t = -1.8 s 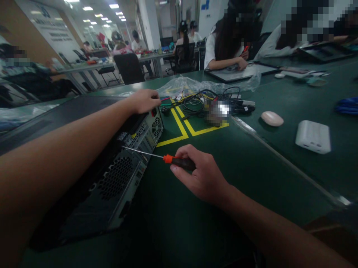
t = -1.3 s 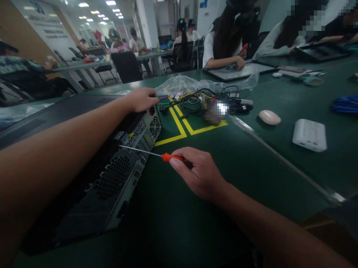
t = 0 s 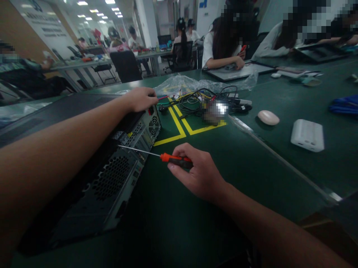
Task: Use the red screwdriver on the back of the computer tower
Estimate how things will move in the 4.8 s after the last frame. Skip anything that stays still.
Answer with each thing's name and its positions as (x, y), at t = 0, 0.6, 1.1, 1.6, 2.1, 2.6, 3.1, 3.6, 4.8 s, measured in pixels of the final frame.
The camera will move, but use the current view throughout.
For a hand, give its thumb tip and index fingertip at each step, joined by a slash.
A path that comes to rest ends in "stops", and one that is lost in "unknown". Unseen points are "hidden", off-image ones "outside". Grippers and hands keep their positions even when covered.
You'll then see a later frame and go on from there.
right hand: (170, 165)/(173, 161) (170, 165)/(173, 162) (170, 165)/(173, 162) (170, 158)/(169, 160) (172, 164)/(175, 160) (171, 165)/(174, 161) (170, 164)/(174, 161) (171, 163)/(175, 160) (170, 166)/(174, 161)

